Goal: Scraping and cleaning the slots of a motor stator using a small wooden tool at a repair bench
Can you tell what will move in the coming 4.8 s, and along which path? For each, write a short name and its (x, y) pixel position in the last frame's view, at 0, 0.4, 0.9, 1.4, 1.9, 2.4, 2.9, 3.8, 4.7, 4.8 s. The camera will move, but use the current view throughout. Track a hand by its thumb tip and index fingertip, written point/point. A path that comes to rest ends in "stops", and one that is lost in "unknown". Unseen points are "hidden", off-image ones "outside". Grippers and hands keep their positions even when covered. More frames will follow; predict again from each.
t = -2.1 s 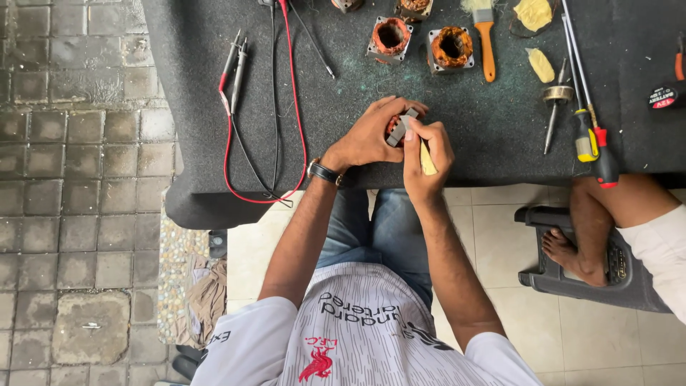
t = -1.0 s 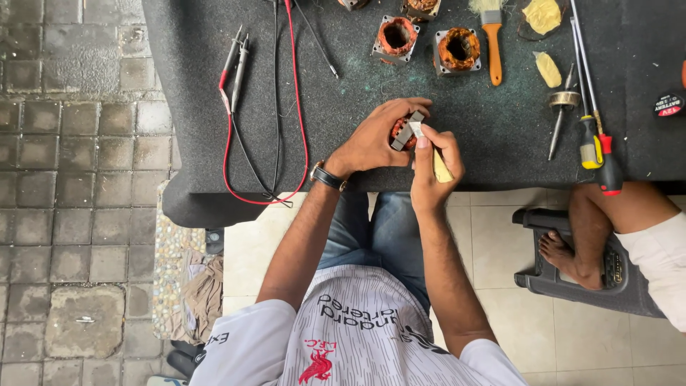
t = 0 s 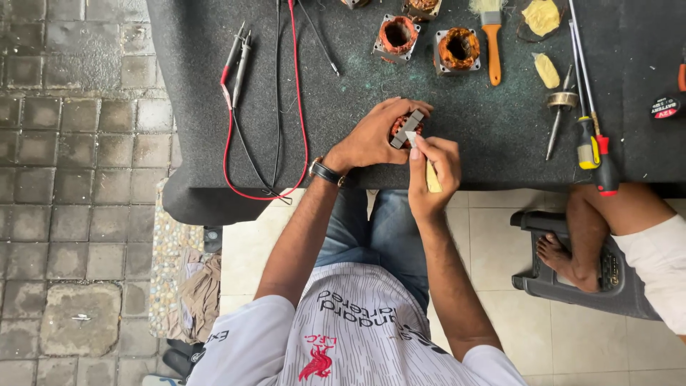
scraper blade with pale yellow handle: (428, 168) (429, 164) (435, 161) (435, 155) (428, 164) (427, 161) (431, 163) (432, 159) stops
right hand: (416, 147)/(416, 138) (416, 145)/(417, 136) (426, 141)/(424, 132) (428, 135)/(426, 126) (419, 144)/(417, 137) (417, 141)/(415, 135) (420, 144)/(420, 137) (419, 142)/(418, 135) stops

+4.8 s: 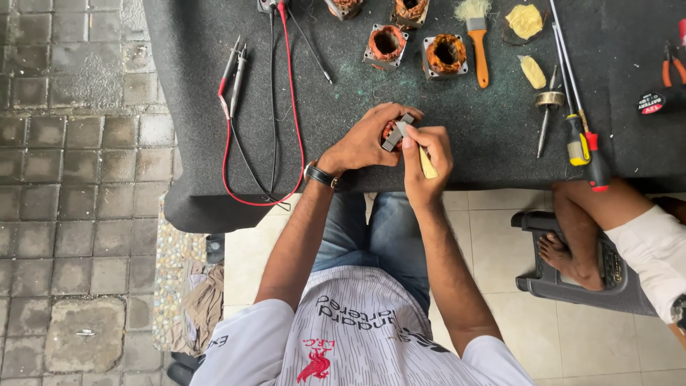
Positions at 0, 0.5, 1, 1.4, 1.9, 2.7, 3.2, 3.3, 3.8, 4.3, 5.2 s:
scraper blade with pale yellow handle: (421, 154) (421, 163) (418, 153) (422, 149) (418, 164) (416, 171) (420, 154) (420, 152) (411, 165) (414, 171) (418, 166)
right hand: (408, 137)/(407, 131) (407, 145)/(405, 139) (405, 134)/(404, 128) (410, 131)/(410, 124) (406, 145)/(406, 138) (404, 150)/(404, 139) (409, 136)/(409, 125) (409, 134)/(409, 123) (401, 147)/(401, 137) (404, 153)/(405, 146) (407, 149)/(408, 142)

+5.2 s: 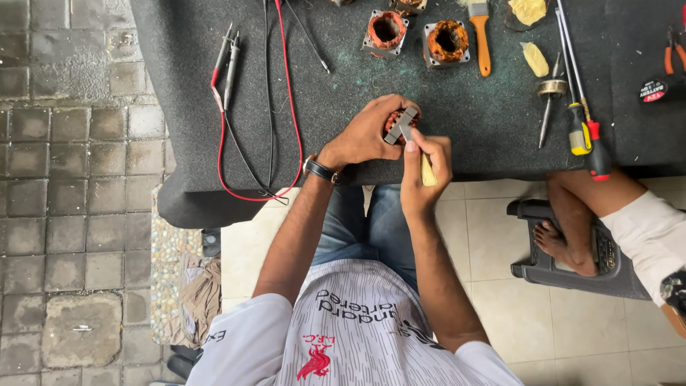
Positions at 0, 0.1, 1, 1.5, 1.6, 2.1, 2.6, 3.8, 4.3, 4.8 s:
scraper blade with pale yellow handle: (422, 160) (424, 144) (436, 152) (421, 163) (420, 155) (418, 148) (418, 151) (423, 141) (424, 140) (427, 148)
right hand: (411, 142)/(412, 135) (413, 125)/(414, 119) (424, 131)/(425, 124) (409, 144)/(409, 137) (407, 135)/(408, 127) (404, 129)/(404, 121) (405, 132)/(405, 125) (410, 123)/(410, 116) (412, 121)/(412, 114) (413, 129)/(412, 122)

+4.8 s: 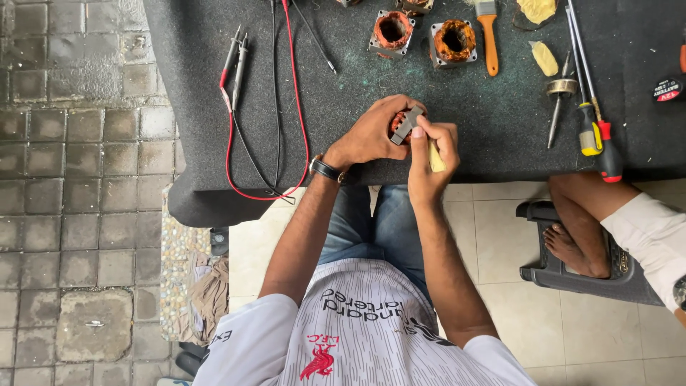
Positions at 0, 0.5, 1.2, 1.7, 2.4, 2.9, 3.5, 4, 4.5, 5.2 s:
right hand: (418, 129)/(417, 121) (425, 132)/(426, 121) (429, 125)/(429, 114) (416, 140)/(416, 129) (418, 139)/(418, 126) (416, 142)/(416, 130) (413, 132)/(411, 119) (410, 136)/(407, 123) (416, 139)/(412, 127) (412, 131)/(409, 119)

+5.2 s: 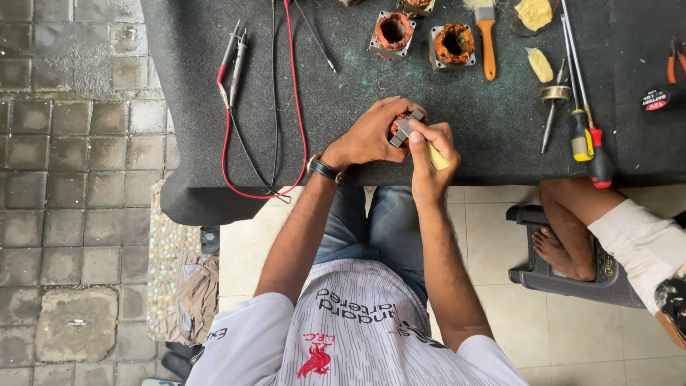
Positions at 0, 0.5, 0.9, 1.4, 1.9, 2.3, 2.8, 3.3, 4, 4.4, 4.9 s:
right hand: (414, 133)/(411, 121) (419, 132)/(417, 119) (418, 123)/(416, 112) (419, 130)/(418, 117) (421, 136)/(420, 124) (419, 126)/(418, 113) (420, 129)/(419, 117) (418, 138)/(417, 125) (425, 128)/(422, 120) (419, 143)/(416, 137) (420, 135)/(419, 131)

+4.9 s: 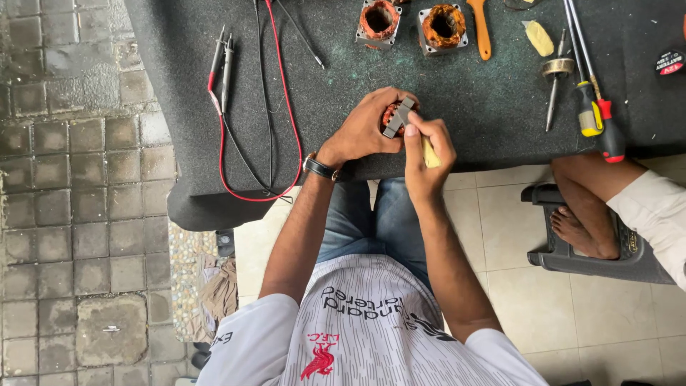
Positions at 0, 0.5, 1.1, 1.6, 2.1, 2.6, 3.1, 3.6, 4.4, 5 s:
small motor stator with copper windings: (398, 118) (399, 122) (390, 148) (384, 132) (378, 132) stops
scraper blade with pale yellow handle: (423, 145) (451, 123) (446, 126) (446, 126) (419, 147) (410, 144) (404, 160) (407, 150) (406, 150) (402, 158)
left hand: (409, 144)/(414, 100) (419, 118)/(422, 105) (410, 180)/(403, 110) (395, 162)/(379, 72) (384, 160)/(393, 83) (372, 157)/(395, 101) (372, 157)/(398, 105) stops
right hand: (411, 125)/(409, 120) (439, 107)/(438, 96) (436, 110)/(432, 100) (436, 111)/(431, 101) (405, 133)/(401, 119) (398, 128)/(390, 114) (391, 143)/(383, 129) (396, 134)/(390, 118) (394, 133)/(390, 117) (392, 142)/(388, 125)

